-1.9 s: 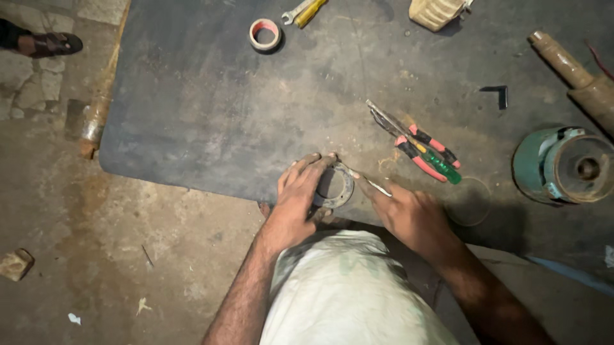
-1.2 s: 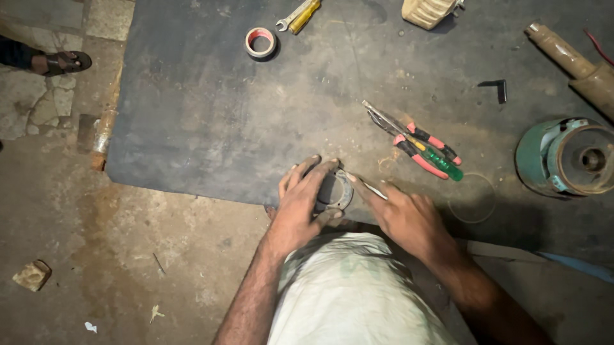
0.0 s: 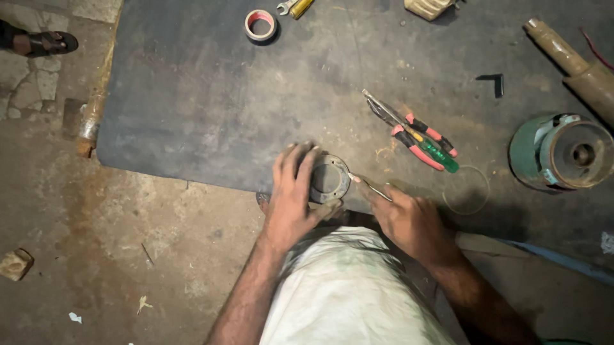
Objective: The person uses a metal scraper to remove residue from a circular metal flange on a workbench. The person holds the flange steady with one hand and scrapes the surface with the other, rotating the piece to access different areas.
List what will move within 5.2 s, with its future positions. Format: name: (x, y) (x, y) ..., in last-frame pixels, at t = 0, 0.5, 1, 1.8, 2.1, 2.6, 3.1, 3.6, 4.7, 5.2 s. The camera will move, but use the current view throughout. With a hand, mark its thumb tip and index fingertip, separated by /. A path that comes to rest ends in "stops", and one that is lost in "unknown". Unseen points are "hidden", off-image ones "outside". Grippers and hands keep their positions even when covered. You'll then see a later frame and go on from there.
left hand: (336, 207)/(316, 149) (336, 208)/(314, 154) (321, 213)/(328, 150) (315, 212)/(327, 154) (312, 211)/(330, 154) (324, 213)/(332, 155) (330, 212)/(332, 155) stops
right hand: (377, 209)/(361, 183) (372, 200)/(356, 174) (374, 200)/(358, 177) (374, 207)/(358, 182) (371, 210)/(359, 185) (369, 219)/(358, 189) (368, 219)/(360, 189) (367, 218)/(359, 187) (363, 220)/(357, 187) (364, 209)/(355, 179)

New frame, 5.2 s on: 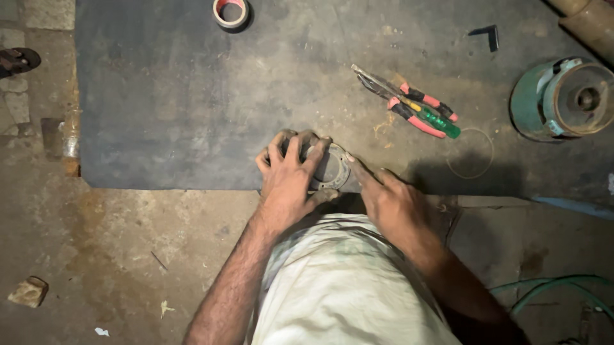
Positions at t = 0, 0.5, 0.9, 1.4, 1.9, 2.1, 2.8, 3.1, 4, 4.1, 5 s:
left hand: (335, 199)/(327, 142) (330, 200)/(332, 138) (334, 196)/(319, 138) (325, 199)/(325, 137) (315, 195)/(332, 136) (311, 195)/(337, 137) (328, 193)/(309, 129) (316, 194)/(319, 135) (318, 193)/(321, 132) (319, 192)/(322, 131) (301, 189)/(330, 135)
right hand: (365, 192)/(353, 163) (370, 197)/(361, 172) (370, 193)/(354, 163) (370, 187)/(352, 158) (367, 182)/(350, 155) (369, 182)/(353, 156) (367, 183)/(352, 158) (361, 183)/(343, 154) (366, 191)/(350, 162) (366, 192)/(350, 161) (363, 181)/(346, 153)

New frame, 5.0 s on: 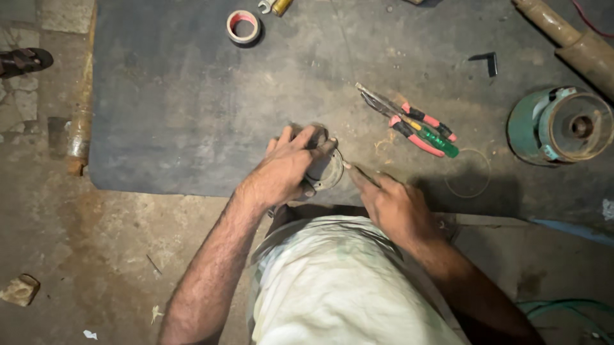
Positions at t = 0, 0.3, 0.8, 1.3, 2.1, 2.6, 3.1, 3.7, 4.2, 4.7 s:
thin metal scraper: (358, 170) (356, 166) (356, 159) (357, 172) (358, 174) (356, 169) (350, 164) stops
left hand: (303, 196)/(334, 143) (303, 195)/(334, 142) (305, 195)/(335, 135) (325, 199)/(313, 140) (328, 198)/(316, 139) (328, 196)/(315, 137) (316, 201)/(320, 140) (307, 202)/(324, 143) (300, 205)/(319, 130) (297, 204)/(314, 129)

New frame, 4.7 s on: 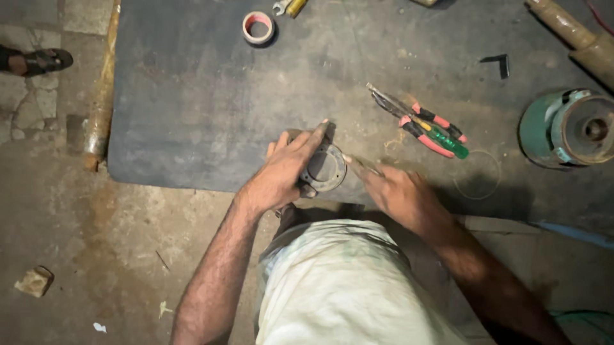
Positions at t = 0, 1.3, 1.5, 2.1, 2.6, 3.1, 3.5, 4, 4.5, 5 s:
grey circular metal flange: (323, 168) (321, 167) (319, 167) (319, 170) (317, 175) (316, 173) (321, 170) (306, 141) (318, 146) (341, 155)
thin metal scraper: (360, 163) (356, 162) (356, 165) (359, 169) (348, 165) (355, 169) (370, 150) (409, 165) (403, 170) (402, 167)
left hand: (306, 199)/(326, 124) (315, 197)/(321, 129) (315, 196)/(324, 128) (321, 201)/(319, 143) (311, 204)/(323, 142) (314, 203)/(310, 125) (316, 203)/(314, 142) (292, 148)/(293, 131) (303, 141)/(298, 126) (345, 188)/(329, 129)
right hand: (369, 183)/(347, 157) (362, 183)/(345, 156) (363, 185)/(346, 159) (360, 186)/(343, 159) (360, 190)/(341, 165) (361, 183)/(339, 158) (383, 176)/(361, 149) (413, 187)/(413, 174) (401, 198)/(400, 174) (402, 195)/(399, 166)

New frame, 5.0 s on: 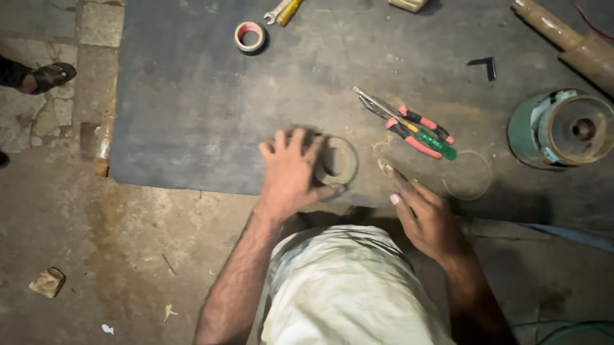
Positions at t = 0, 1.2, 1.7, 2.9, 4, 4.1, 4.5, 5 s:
grey circular metal flange: (334, 160) (350, 157) (351, 159) stops
thin metal scraper: (392, 172) (386, 165) (387, 189) (389, 173) (378, 185) (390, 173) (391, 170) (387, 175)
left hand: (338, 192)/(322, 136) (344, 185)/(340, 132) (345, 187)/(342, 132) (352, 187)/(336, 134) stops
right hand: (393, 199)/(390, 171) (382, 188)/(387, 179) (385, 198)/(385, 196) (391, 196)/(390, 179) (387, 199)/(385, 178) (388, 197)/(390, 184) (389, 194)/(394, 190) (389, 193)/(387, 167)

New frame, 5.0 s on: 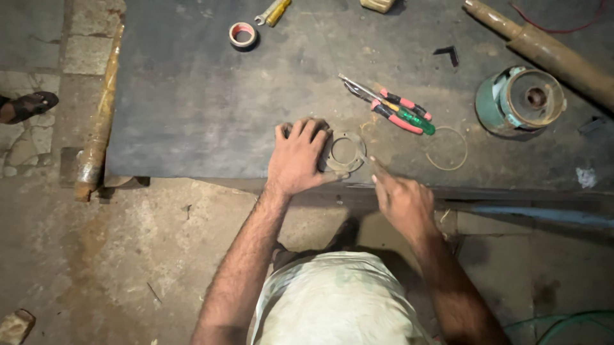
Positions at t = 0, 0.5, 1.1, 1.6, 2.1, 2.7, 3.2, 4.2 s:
thin metal scraper: (373, 165) (370, 162) (370, 159) (371, 161) (370, 178) (369, 178) (374, 164) (371, 162)
left hand: (343, 176)/(327, 132) (343, 179)/(326, 132) (340, 178)/(327, 131) (342, 176)/(329, 130) (343, 178)/(337, 127) (336, 182)/(334, 125) stops
right hand: (376, 181)/(372, 158) (378, 178)/(374, 156) (378, 177)/(374, 155) (378, 178)/(374, 158) (373, 187)/(369, 165) (375, 185)/(374, 176) (376, 177)/(374, 160) (371, 183)/(366, 166)

